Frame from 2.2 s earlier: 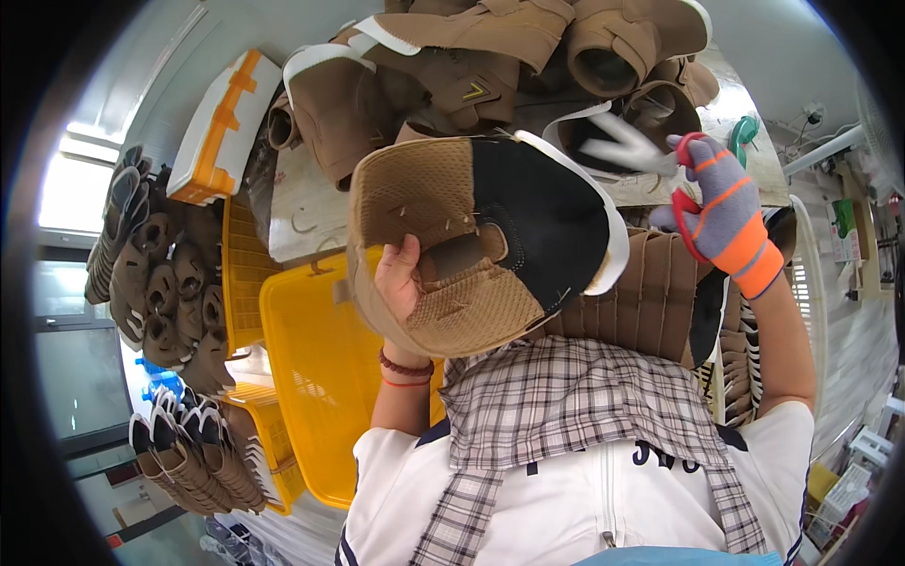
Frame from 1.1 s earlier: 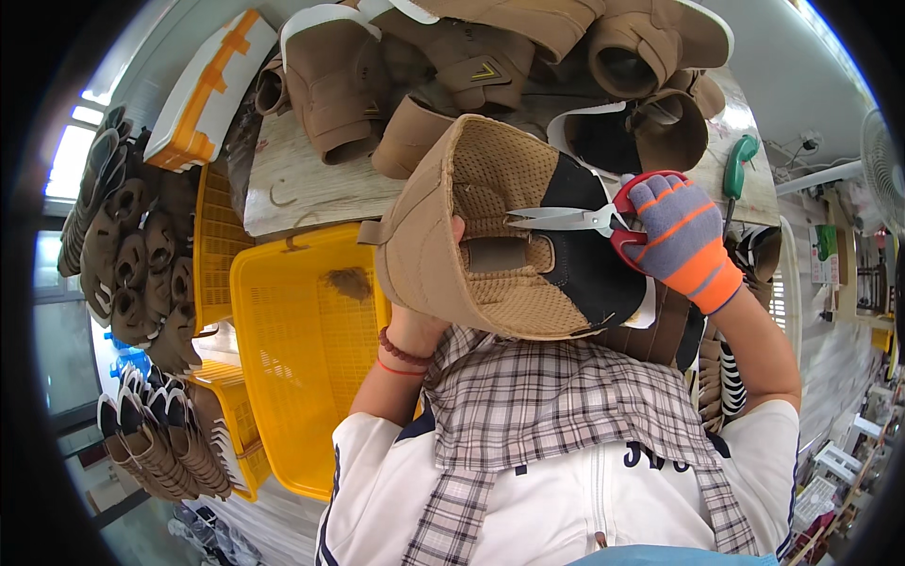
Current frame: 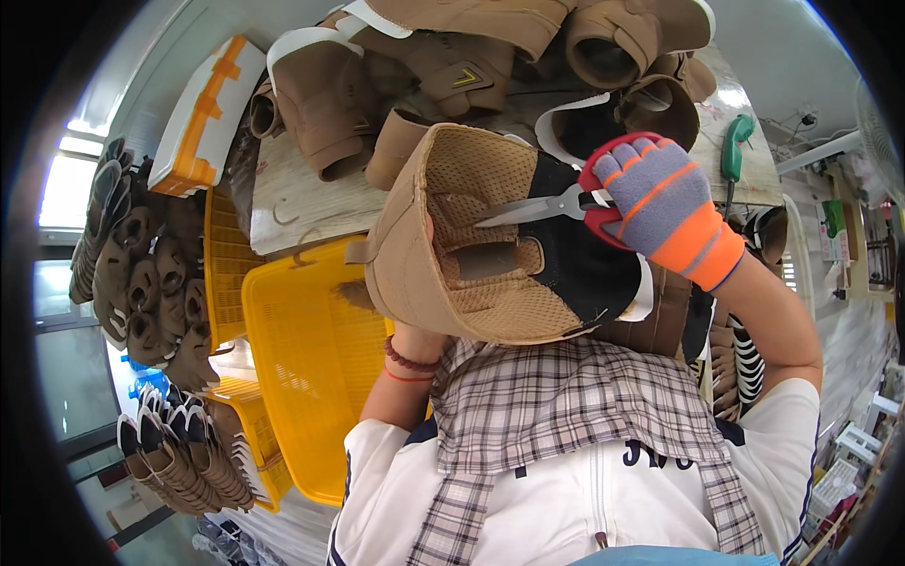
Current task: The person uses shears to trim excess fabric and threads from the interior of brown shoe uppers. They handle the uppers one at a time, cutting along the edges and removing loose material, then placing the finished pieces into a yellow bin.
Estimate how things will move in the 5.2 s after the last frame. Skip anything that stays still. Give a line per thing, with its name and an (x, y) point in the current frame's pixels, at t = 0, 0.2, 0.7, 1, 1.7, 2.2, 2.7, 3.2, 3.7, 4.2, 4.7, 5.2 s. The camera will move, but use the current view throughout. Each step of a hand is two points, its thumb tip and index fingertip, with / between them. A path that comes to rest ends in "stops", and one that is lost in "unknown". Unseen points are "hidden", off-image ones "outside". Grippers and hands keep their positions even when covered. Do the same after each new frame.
red-handled shears: (573, 202) (608, 184) (595, 201) (584, 183) (560, 169) (600, 198) (596, 202) (579, 281) (574, 304) (543, 280) (563, 246) (530, 281)
brown shoe upper with white toe trim: (498, 236) (496, 236) (504, 235) (506, 239) (506, 243) (494, 245) (489, 258) (483, 295) (487, 282) (485, 267) stops
left hand: (416, 214)/(444, 196) (418, 212)/(448, 194) (429, 211)/(462, 192) (428, 210)/(458, 189) (431, 213)/(467, 192) (410, 212)/(442, 186) (396, 224)/(422, 198) (432, 336)/(447, 296) (446, 330)/(446, 264) (462, 334)/(468, 261) (462, 333)/(468, 266) (463, 332)/(470, 269)
right hand: (612, 216)/(611, 173) (631, 208)/(634, 167) (618, 211)/(624, 173) (607, 196)/(615, 161) (602, 182)/(606, 144) (630, 209)/(622, 164) (634, 204)/(621, 152) (607, 294)/(604, 255) (604, 314)/(615, 272) (575, 279)/(578, 239) (593, 266)/(603, 225) (558, 329)/(575, 256)

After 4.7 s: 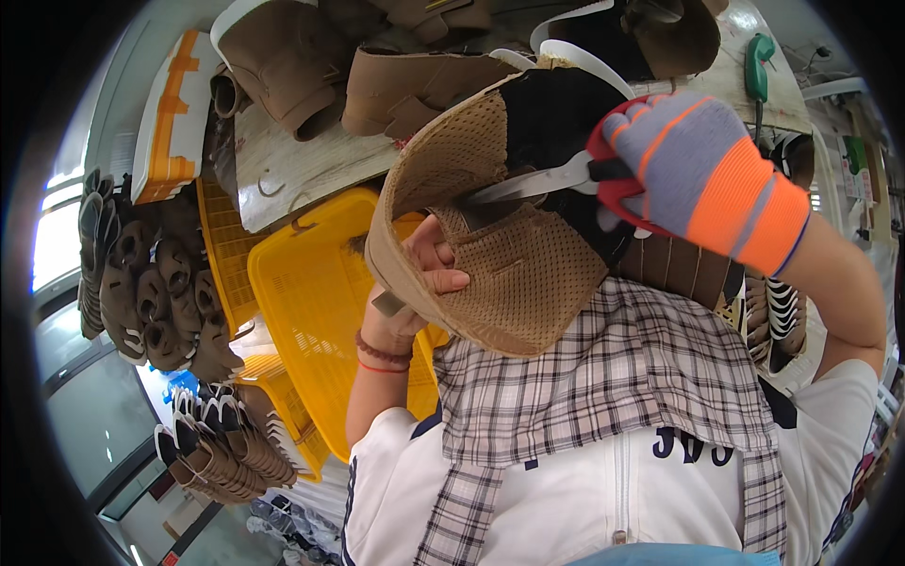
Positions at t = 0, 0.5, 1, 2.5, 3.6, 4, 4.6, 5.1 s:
red-handled shears: (580, 171) (545, 216) (552, 216) (682, 106) (756, 208) (856, 250) (820, 176) (789, 133)
brown shoe upper with white toe trim: (498, 205) (496, 202) (496, 203) (640, 103) (797, 259) (887, 241) (782, 84) (802, 97)
left hand: (471, 285)/(470, 205) (472, 284)/(473, 208) (475, 284)/(468, 200) (523, 103)/(538, 70) (705, 270)/(747, 201) (696, 268)/(702, 202) (703, 260)/(694, 195) (696, 248)/(687, 191)
right hand: (618, 193)/(625, 144) (583, 271)/(596, 183) (598, 247)/(610, 193) (681, 306)/(655, 121) (724, 240)/(729, 199) (831, 217)/(849, 204) (793, 52)/(781, 51) (789, 113)/(804, 108)

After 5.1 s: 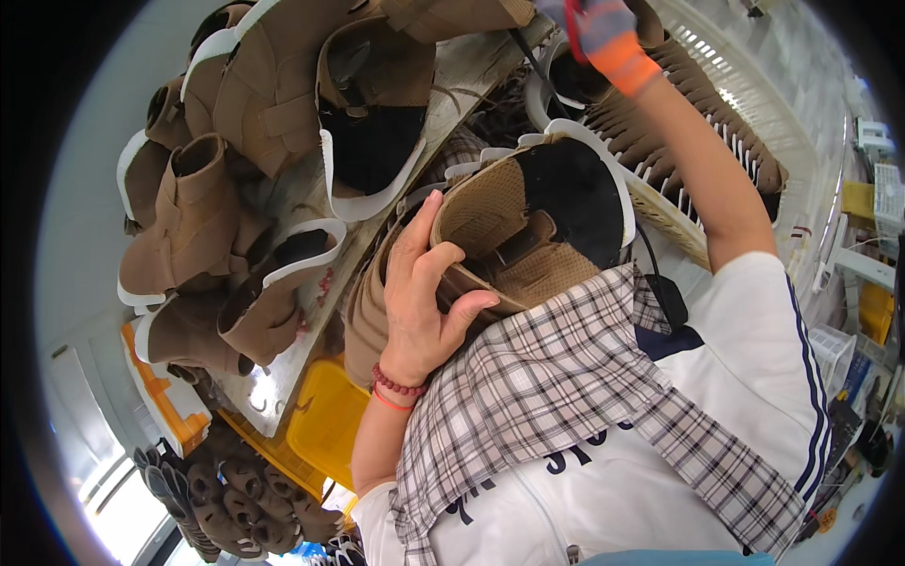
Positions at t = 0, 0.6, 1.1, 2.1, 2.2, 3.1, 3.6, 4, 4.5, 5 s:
red-handled shears: (571, 21) (586, 161) (582, 157) (632, 33) outside (562, 153) (605, 167) (597, 161) (591, 184) (582, 186)
brown shoe upper with white toe trim: (460, 14) (460, 14) (460, 14) (460, 14) (460, 14) (564, 230) (576, 204) (563, 210) (558, 220) (565, 217)
left hand: (502, 296)/(458, 248) (504, 293)/(460, 241) (506, 291)/(460, 241) (509, 290)/(466, 240) (507, 288)/(465, 240) (502, 305)/(465, 240) (314, 324)/(304, 323) (259, 359)/(274, 346) (378, 313)/(346, 265) (437, 255)/(391, 261)
right hand: (550, 2)/outside (606, 153)/(600, 128) (604, 152)/(591, 128) (596, 43)/(608, 29) outside (539, 233)/(527, 189) (595, 193)/(577, 171) (585, 195)/(579, 171) (569, 218)/(560, 186) (560, 220)/(549, 199)

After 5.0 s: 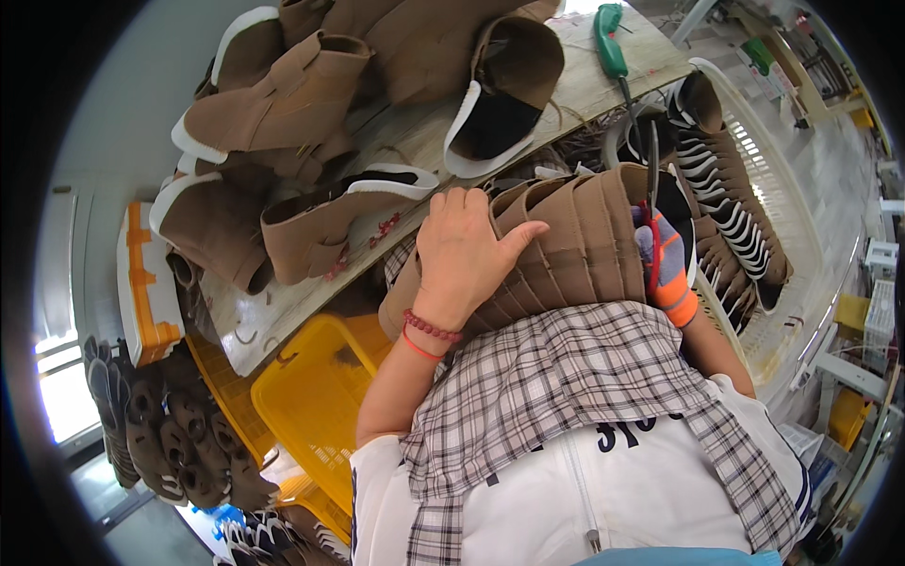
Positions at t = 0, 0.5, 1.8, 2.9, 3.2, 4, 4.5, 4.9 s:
red-handled shears: (652, 209) (645, 211) (682, 100) (465, 186) (470, 182) (505, 151) (517, 174) (515, 177)
brown shoe upper with white toe trim: (639, 226) (643, 223) (646, 252) stops
brown shoe upper with white toe trim: (505, 96) (505, 96) (560, 111) (423, 258) (427, 256) (419, 260) (425, 264) (430, 262)
left hand: (527, 226)/(482, 219) (539, 232)/(598, 208) (487, 227)/(485, 204) (361, 291)/(379, 268) (363, 288)/(377, 265) (336, 294)/(362, 251) (340, 290)/(373, 253) (352, 285)/(373, 250)
right hand: (632, 229)/(620, 215) (626, 231)/(618, 219) (657, 127)/(645, 103) (502, 177)/(477, 132) (521, 168)/(484, 128) (547, 145)/(519, 107) (543, 167)/(525, 134) (538, 179)/(525, 147)

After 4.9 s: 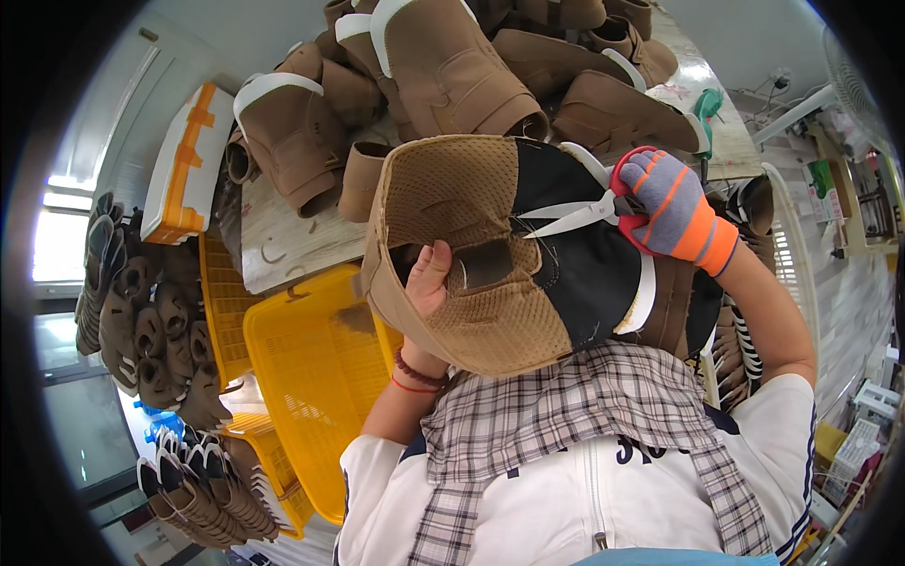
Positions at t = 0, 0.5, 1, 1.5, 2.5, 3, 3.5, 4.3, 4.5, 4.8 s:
red-handled shears: (605, 208) (620, 194) (615, 200) (612, 217) (610, 206) (637, 189) (625, 238) (611, 219) (612, 211) (679, 152)
brown shoe upper with white toe trim: (502, 252) (502, 254) (503, 256) (504, 254) (512, 256) (502, 254) (502, 252) (494, 230) (494, 215) (503, 190)
left hand: (434, 241)/(462, 219) (430, 243)/(452, 224) (431, 242)/(451, 223) (435, 239)/(461, 222) (445, 239)/(471, 220) (425, 242)/(447, 222) (437, 236)/(457, 220) (458, 243)/(451, 227) (417, 211)/(439, 207) (456, 214)/(449, 190)
right hand: (622, 217)/(625, 186) (640, 194)/(643, 166) (635, 205)/(636, 170) (635, 219)/(633, 186) (637, 210)/(632, 180) (663, 200)/(662, 176) (649, 239)/(642, 215) (634, 234)/(628, 211) (632, 224)/(637, 201) (683, 185)/(697, 165)

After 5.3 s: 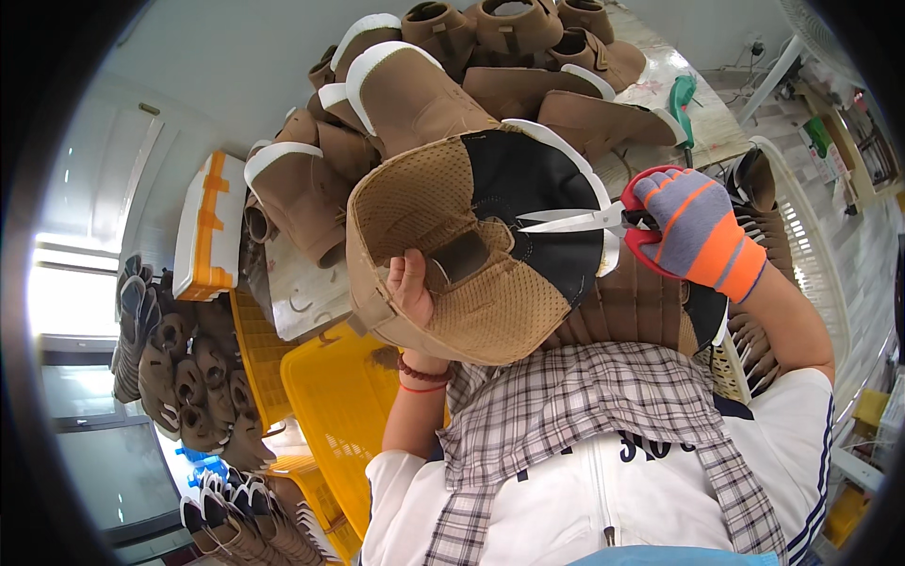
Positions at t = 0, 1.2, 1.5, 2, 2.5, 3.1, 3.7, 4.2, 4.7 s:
red-handled shears: (611, 218) (591, 237) (593, 223) (573, 303) (556, 311) (557, 306) (557, 323) (548, 324) (520, 305)
brown shoe upper with white toe trim: (478, 243) (477, 256) (473, 266) (474, 296) (477, 300) (474, 295) (482, 293) (487, 295) (475, 295)
left hand: (406, 250)/(421, 230) (403, 266)/(422, 249) (408, 261)/(429, 237) (410, 287)/(424, 258) (416, 298)/(421, 275) (410, 296)/(420, 275) (413, 296)/(420, 282) (414, 337)/(428, 315) (457, 366)/(460, 342)
right hand: (640, 232)/(641, 204) (616, 251)/(625, 234) (618, 237)/(620, 207) (602, 312)/(596, 273) (585, 318)/(585, 285) (585, 310)/(590, 274) (578, 337)/(592, 306) (581, 328)/(591, 305) (552, 297)/(550, 272)

